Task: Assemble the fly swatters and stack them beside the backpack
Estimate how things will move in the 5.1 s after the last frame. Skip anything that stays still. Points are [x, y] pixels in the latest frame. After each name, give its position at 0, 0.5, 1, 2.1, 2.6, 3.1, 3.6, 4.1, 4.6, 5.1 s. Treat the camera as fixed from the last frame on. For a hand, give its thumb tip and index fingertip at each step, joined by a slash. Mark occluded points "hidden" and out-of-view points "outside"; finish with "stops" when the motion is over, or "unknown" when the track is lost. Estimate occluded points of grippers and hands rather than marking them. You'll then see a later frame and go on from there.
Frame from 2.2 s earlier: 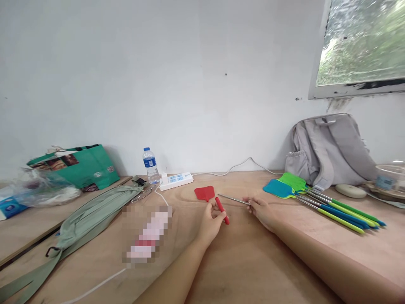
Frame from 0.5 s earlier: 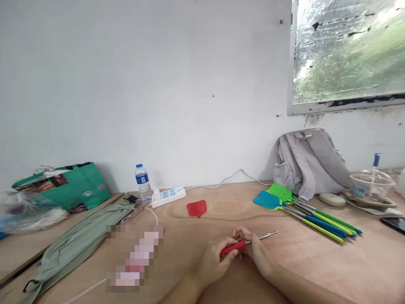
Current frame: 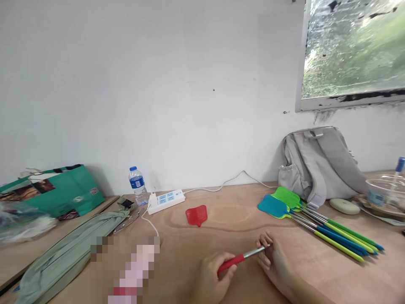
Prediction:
red fly swatter head: [197, 215] [197, 215] [197, 215] [216, 234] [206, 228] [205, 229] [204, 231] [199, 231] [200, 233] [200, 229]
red handle grip: [231, 263] [239, 273] [243, 262] [262, 270] [261, 283] [262, 274] [261, 276] [259, 278] [258, 282] [256, 273]
telescopic metal rod: [256, 251] [255, 265] [265, 248] [260, 296] [245, 293] [237, 264] [235, 262] [233, 259] [236, 261] [234, 254]
left hand: [235, 269]/[239, 264] [238, 282]/[242, 271] [245, 280]/[246, 258] [206, 240]/[207, 235] [212, 240]/[212, 239] unknown
right hand: [264, 234]/[266, 247] [259, 242]/[264, 260] [273, 231]/[273, 247] [255, 297]/[256, 287] [260, 278]/[247, 272] [253, 265]/[251, 262] [252, 265]/[250, 264] [250, 262]/[248, 262] [253, 269]/[250, 266] [248, 263]/[249, 261]

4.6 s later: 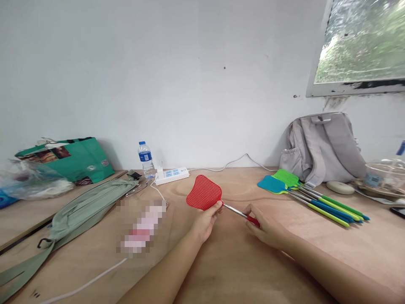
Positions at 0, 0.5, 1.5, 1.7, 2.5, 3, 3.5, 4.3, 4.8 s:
red fly swatter head: [204, 193] [204, 189] [215, 211] [216, 211] [214, 210] [251, 162] [283, 179] stops
red handle grip: [254, 221] [253, 217] [263, 214] [263, 214] [259, 213] [298, 185] [325, 199] [331, 203] [331, 203]
telescopic metal rod: [235, 210] [234, 207] [246, 212] [247, 212] [244, 211] [279, 176] [307, 190] stops
left hand: [221, 203]/[219, 201] [217, 198]/[215, 195] [225, 220]/[225, 210] [226, 220]/[226, 212] [222, 219]/[225, 212] [195, 189]/[206, 193] unknown
right hand: [249, 222]/[247, 220] [245, 218]/[245, 218] [261, 217]/[261, 213] [262, 217]/[261, 213] [259, 216]/[258, 213] [292, 188]/[291, 185] [316, 195]/[316, 196] [235, 217]/[238, 224] [239, 221]/[244, 230]

